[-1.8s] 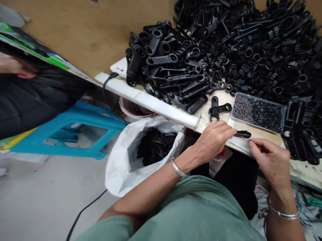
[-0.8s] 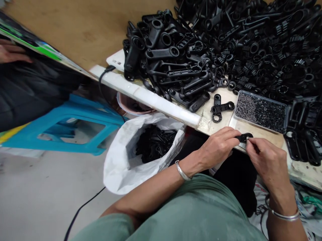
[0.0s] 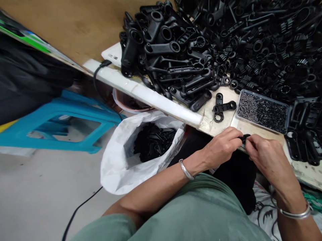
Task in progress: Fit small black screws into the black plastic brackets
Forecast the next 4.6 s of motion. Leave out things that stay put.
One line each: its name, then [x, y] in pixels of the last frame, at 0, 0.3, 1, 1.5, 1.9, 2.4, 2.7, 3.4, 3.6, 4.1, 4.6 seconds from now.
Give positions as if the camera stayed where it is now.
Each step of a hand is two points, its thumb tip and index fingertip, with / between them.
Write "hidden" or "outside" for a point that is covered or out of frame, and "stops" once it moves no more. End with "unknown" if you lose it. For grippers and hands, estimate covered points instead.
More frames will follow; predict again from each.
black plastic bracket: [243, 139] [244, 137] [253, 133] [254, 128] [242, 129] [232, 131] stops
left hand: [239, 141]/[240, 147] [238, 141]/[240, 146] [246, 141]/[257, 135] [250, 145]/[260, 140] [239, 134]/[244, 127] [254, 134]/[256, 135] [258, 137]/[258, 138] [265, 150]/[265, 137] [263, 151]/[263, 139] [261, 153]/[264, 139] [259, 151]/[264, 139]
right hand: [247, 140]/[247, 149] [245, 140]/[244, 148] [260, 145]/[256, 144] [260, 145]/[254, 144] [252, 144]/[248, 140] [256, 145]/[253, 144] [273, 150]/[269, 145] [270, 153]/[269, 148] [270, 152]/[266, 146] [265, 156]/[270, 149] [259, 153]/[264, 150]

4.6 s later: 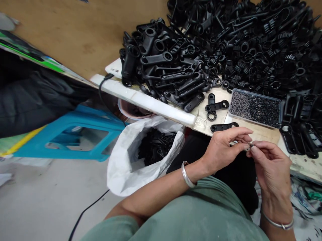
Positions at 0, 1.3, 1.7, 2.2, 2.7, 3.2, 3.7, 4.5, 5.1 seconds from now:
left hand: [249, 146]/[254, 133] [246, 145]/[251, 138] [244, 144]/[249, 138] [227, 137]/[229, 132] [222, 134]/[225, 138] [222, 135]/[225, 139] [220, 135]/[227, 135] [221, 134]/[227, 137] [220, 134]/[227, 134]
right hand: [251, 147]/[256, 144] [250, 148]/[247, 145] [247, 148]/[244, 145] [246, 145]/[245, 144] [241, 134]/[240, 135] [232, 133]/[233, 133] [234, 129]/[236, 137] [234, 128]/[237, 137] [233, 131]/[232, 132]

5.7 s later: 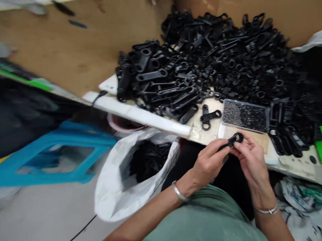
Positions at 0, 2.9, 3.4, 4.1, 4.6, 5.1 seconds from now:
black plastic bracket: [211, 116] [211, 116] [211, 116] [217, 134] stops
black plastic bracket: [206, 117] [206, 117] [206, 117] [206, 117] [202, 109] [207, 115]

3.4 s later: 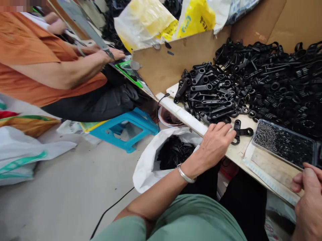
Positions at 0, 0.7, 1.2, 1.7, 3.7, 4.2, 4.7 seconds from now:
black plastic bracket: [243, 132] [247, 153] stops
black plastic bracket: [236, 131] [236, 131] [236, 124] [239, 131] [240, 138] stops
left hand: [231, 138]/[231, 137] [232, 150]/[240, 151] [235, 137]/[237, 138] [236, 140]/[241, 144] [232, 117]/[244, 121] [237, 109]/[244, 106] [250, 123]/[249, 126]

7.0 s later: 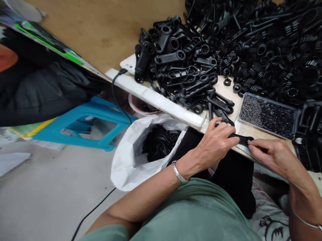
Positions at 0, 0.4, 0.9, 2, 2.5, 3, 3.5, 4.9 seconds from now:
black plastic bracket: [242, 139] [246, 140] [247, 144] stops
left hand: [233, 139]/[234, 143] [240, 138]/[239, 135] [242, 111]/[242, 119] [252, 117]/[251, 120] [258, 109]/[261, 111] [265, 108]/[270, 104] [258, 111]/[267, 106] [270, 137]/[271, 129]
right hand: [251, 147]/[246, 151] [276, 135]/[272, 132] [266, 119]/[262, 119] unknown

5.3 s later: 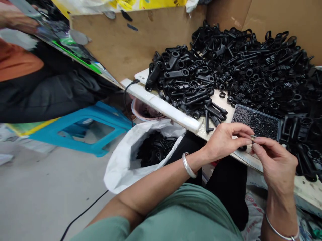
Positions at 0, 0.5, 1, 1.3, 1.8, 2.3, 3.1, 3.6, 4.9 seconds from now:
black plastic bracket: [239, 147] [238, 146] [237, 146] [236, 145] [240, 149] [241, 148] [241, 148] [240, 149] [241, 154]
left hand: [252, 141]/[255, 136] [256, 139]/[260, 140] [251, 141]/[255, 143] [234, 142]/[238, 143] [236, 150]/[237, 151] [234, 149]/[238, 151] [234, 149]/[237, 152] [235, 150]/[237, 152] [244, 158]/[244, 154]
right hand: [252, 143]/[253, 141] [256, 142]/[257, 138] [253, 142]/[252, 139] [250, 147]/[250, 146] [246, 153]/[245, 153] [243, 153]/[242, 157] [245, 151]/[246, 159] [242, 150]/[243, 157] [247, 154]/[250, 143]

